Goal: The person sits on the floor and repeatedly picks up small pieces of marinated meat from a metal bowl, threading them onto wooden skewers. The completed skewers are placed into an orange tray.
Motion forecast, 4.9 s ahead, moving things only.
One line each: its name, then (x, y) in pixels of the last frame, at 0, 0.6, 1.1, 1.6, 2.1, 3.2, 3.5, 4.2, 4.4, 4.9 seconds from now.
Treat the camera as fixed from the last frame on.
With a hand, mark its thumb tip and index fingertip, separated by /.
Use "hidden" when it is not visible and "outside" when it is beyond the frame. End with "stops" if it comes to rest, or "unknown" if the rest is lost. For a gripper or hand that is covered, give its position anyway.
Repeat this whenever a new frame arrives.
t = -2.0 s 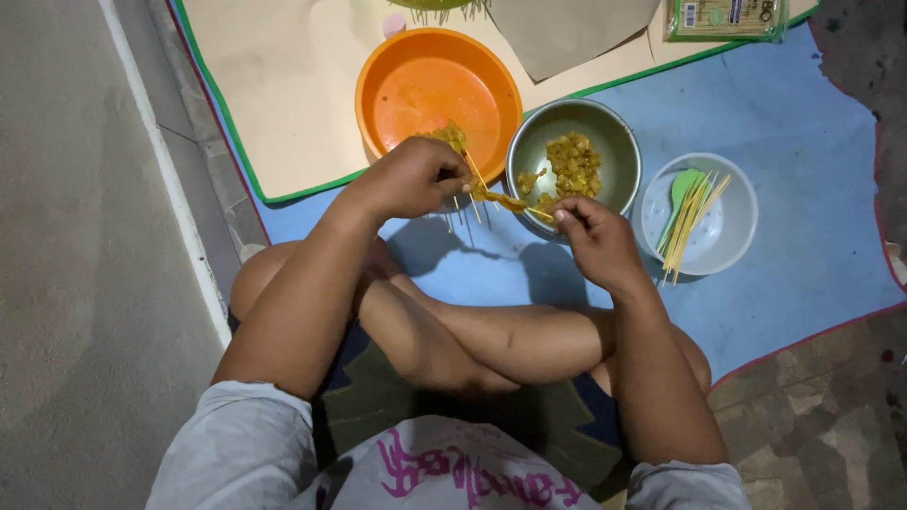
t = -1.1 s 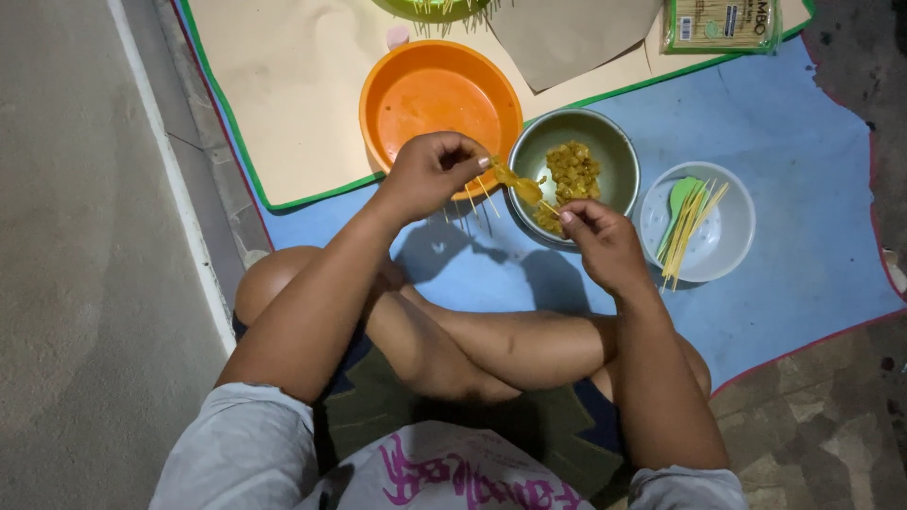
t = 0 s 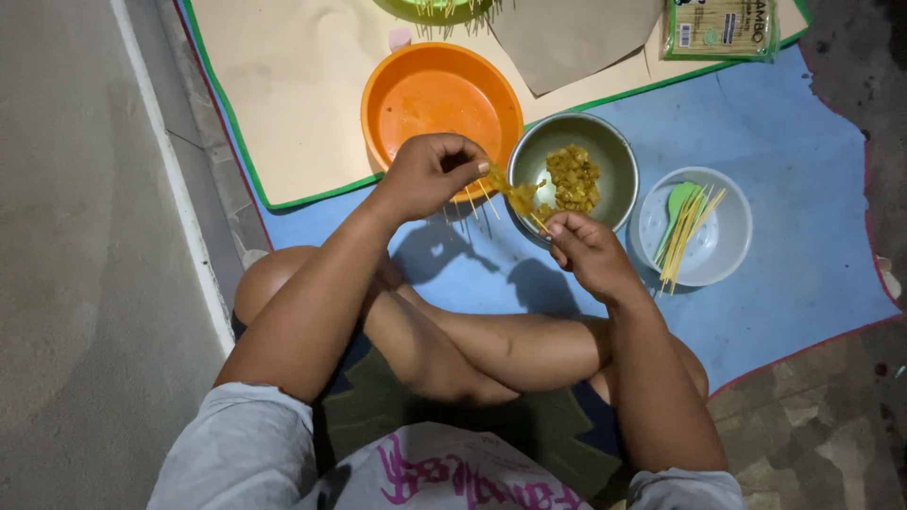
wooden skewer with meat: (517, 198) (517, 185) (512, 186) (517, 181) (520, 177) (479, 161) (468, 165) hidden hidden hidden
bunch of meat skewers: (468, 201) (468, 201) (468, 201) (468, 201) (468, 201) (468, 201) (468, 201) (414, 168) (413, 169) (406, 166)
left hand: (486, 162)/(490, 162) (498, 157)/(493, 146) (487, 160)/(483, 130) (505, 173)/(503, 153) (410, 89)/(414, 73) (398, 81)/(402, 67) (400, 81)/(403, 64) (408, 80)/(410, 68) stops
right hand: (554, 224)/(543, 232) (546, 222)/(537, 222) (539, 224)/(526, 228) (542, 222)/(530, 225) (549, 231)/(549, 224) (501, 200)/(491, 200) (483, 202)/(476, 203) (454, 201)/(448, 209) (443, 200)/(434, 207) (415, 206)/(414, 208)

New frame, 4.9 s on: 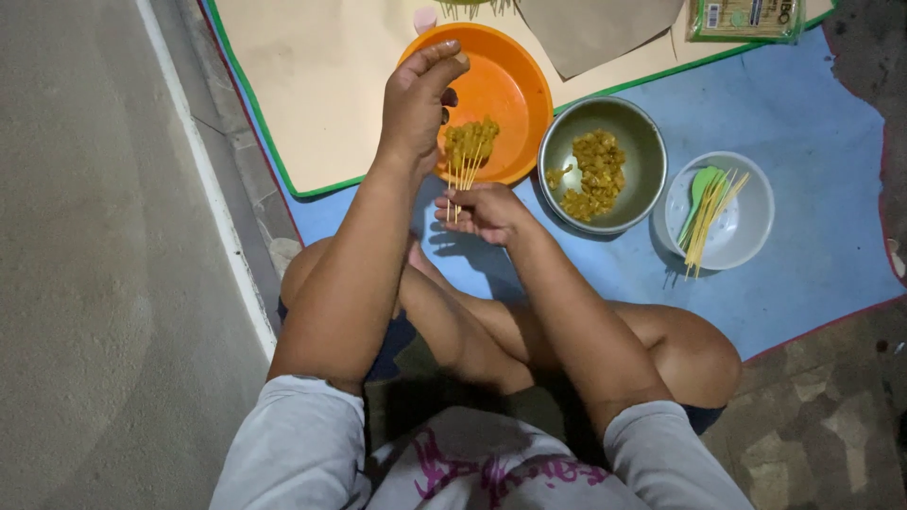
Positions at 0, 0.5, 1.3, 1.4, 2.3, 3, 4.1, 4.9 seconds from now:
left hand: (462, 61)/(460, 48) (461, 60)/(460, 48) (463, 66)/(461, 51) (463, 67)/(461, 53) (464, 63)/(464, 49) (466, 66)/(466, 52) (467, 66)/(465, 51) (490, 91)/(488, 77)
right hand: (447, 193)/(445, 195) (446, 198)/(439, 199) (441, 196)/(441, 197) (440, 200)/(445, 199) (458, 192)/(463, 197) (453, 194)/(465, 200) (445, 193)/(440, 198) (743, 179)/(722, 205)

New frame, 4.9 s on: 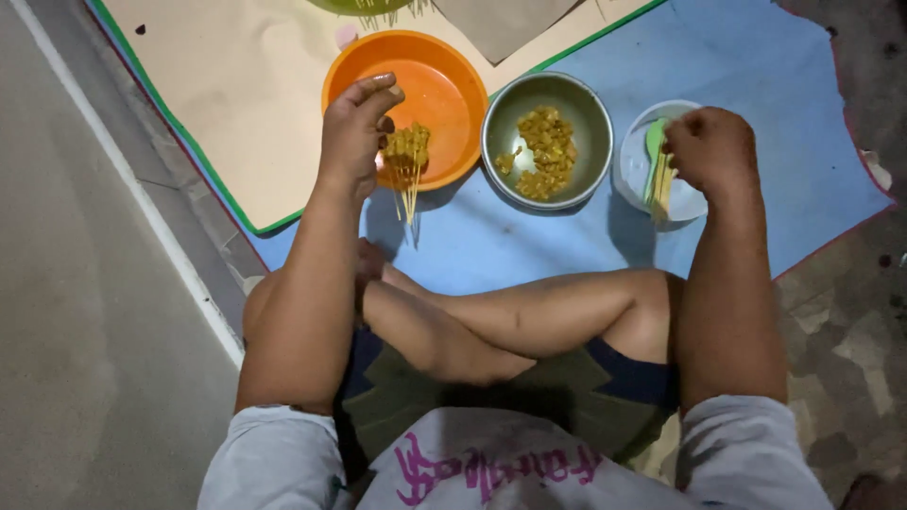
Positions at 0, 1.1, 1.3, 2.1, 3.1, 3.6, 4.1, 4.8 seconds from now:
thin wooden skewer: hidden hidden hidden (704, 128) (594, 139) (600, 134) (608, 126) (612, 130)
left hand: (396, 93)/(395, 80) (419, 107)/(415, 94) (419, 109)/(415, 94) (475, 157)/(476, 130) (526, 159)/(520, 160) (531, 168)/(525, 165) (519, 164)/(513, 167) (512, 118)/(515, 100)
right hand: (677, 124)/(664, 155) (653, 182)/(680, 183) (665, 183)/(686, 181) (697, 147)/(687, 152) (602, 164)/(613, 167) (606, 162)/(616, 166) stops

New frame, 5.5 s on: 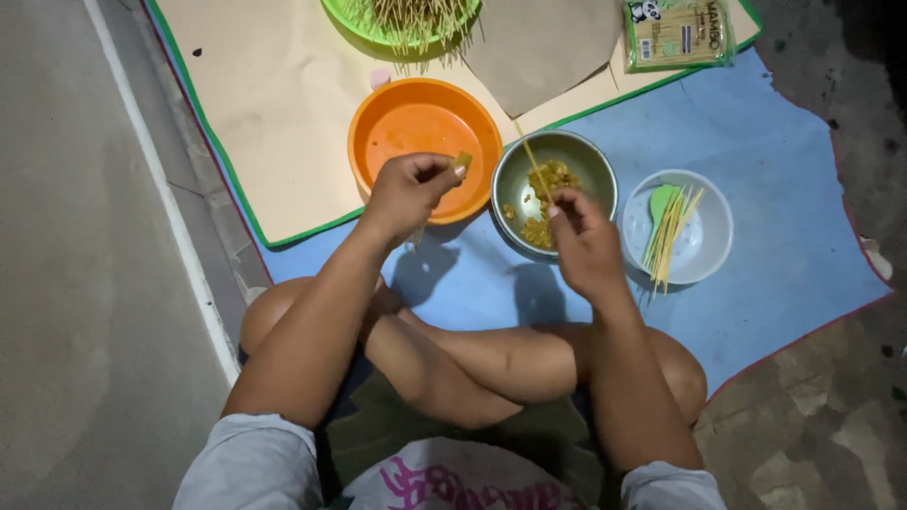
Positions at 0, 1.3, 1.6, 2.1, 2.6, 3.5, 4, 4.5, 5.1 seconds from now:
thin wooden skewer: (536, 167) (524, 189) (518, 193) (515, 192) (514, 190) (507, 192) (509, 191) (505, 194) (502, 202)
left hand: (459, 173)/(460, 176) (457, 148)/(448, 148) (453, 147)/(451, 140) (454, 146)/(460, 142) (463, 163)/(454, 143) (455, 161)/(458, 139) (459, 164)/(463, 150) (464, 167)/(466, 157) (467, 185)/(465, 174)

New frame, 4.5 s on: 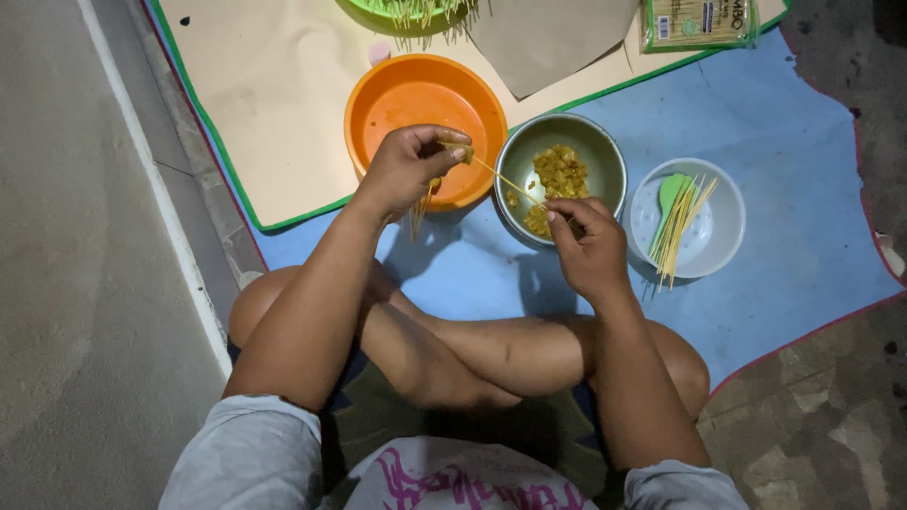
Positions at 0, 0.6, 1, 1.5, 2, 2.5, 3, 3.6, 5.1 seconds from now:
thin wooden skewer: (509, 181) (505, 189) (506, 194) (507, 183) (500, 185) stops
piece of marinated meat: (461, 152) (460, 167) (464, 172) (470, 146) (466, 146) (464, 148) (463, 148) (467, 150) (489, 170)
left hand: (466, 152)/(468, 141) (468, 172)/(466, 160) (467, 177)/(466, 167) (469, 140)/(470, 137) (474, 139)/(467, 132) (468, 141)/(465, 141) (465, 140)/(463, 142) (471, 141)/(470, 145) (491, 161)/(486, 167)
right hand: (556, 210)/(547, 203) (556, 213)/(546, 203) (551, 215)/(544, 207) (543, 216)/(534, 206) (535, 219)/(527, 209) (530, 225)/(524, 215) (518, 228)/(511, 221) (514, 231)/(510, 223) (508, 227)/(503, 223)

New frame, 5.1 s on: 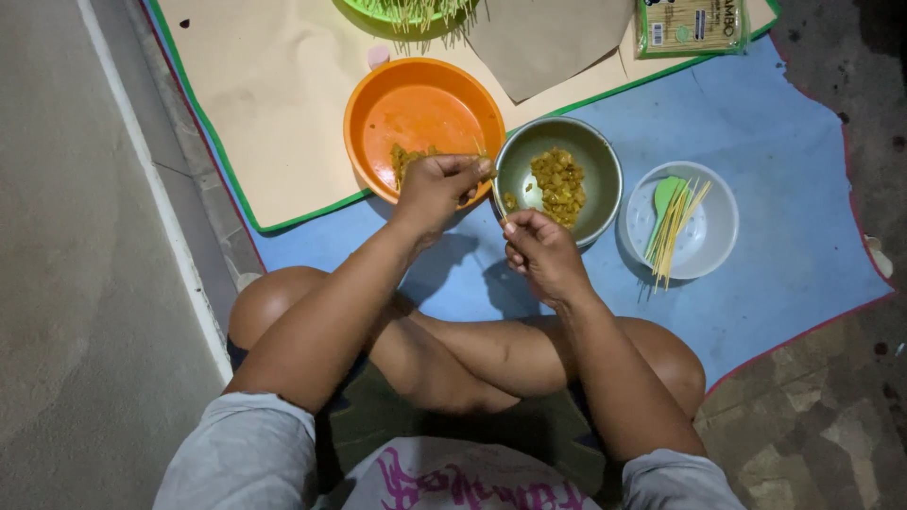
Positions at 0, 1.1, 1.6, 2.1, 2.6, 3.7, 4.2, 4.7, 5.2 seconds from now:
thin wooden skewer: (493, 186) (495, 178) (494, 177) (494, 177) (496, 176) (609, 162) (604, 152) stops
piece of marinated meat: (489, 170) (497, 177) (495, 176) (497, 179) (497, 176) (605, 148) stops
left hand: (490, 161)/(485, 167) (501, 173)/(495, 176) (503, 174)/(495, 173) (500, 176)/(492, 172) (500, 175)/(493, 174) (499, 180)/(495, 164) (517, 192)/(522, 197) (518, 213)/(509, 202) (526, 209)/(515, 202)
right hand: (507, 226)/(502, 222) (514, 224)/(501, 221) (509, 225)/(505, 216) (509, 225)/(505, 217) (509, 225)/(504, 218) (628, 198)/(625, 191) stops

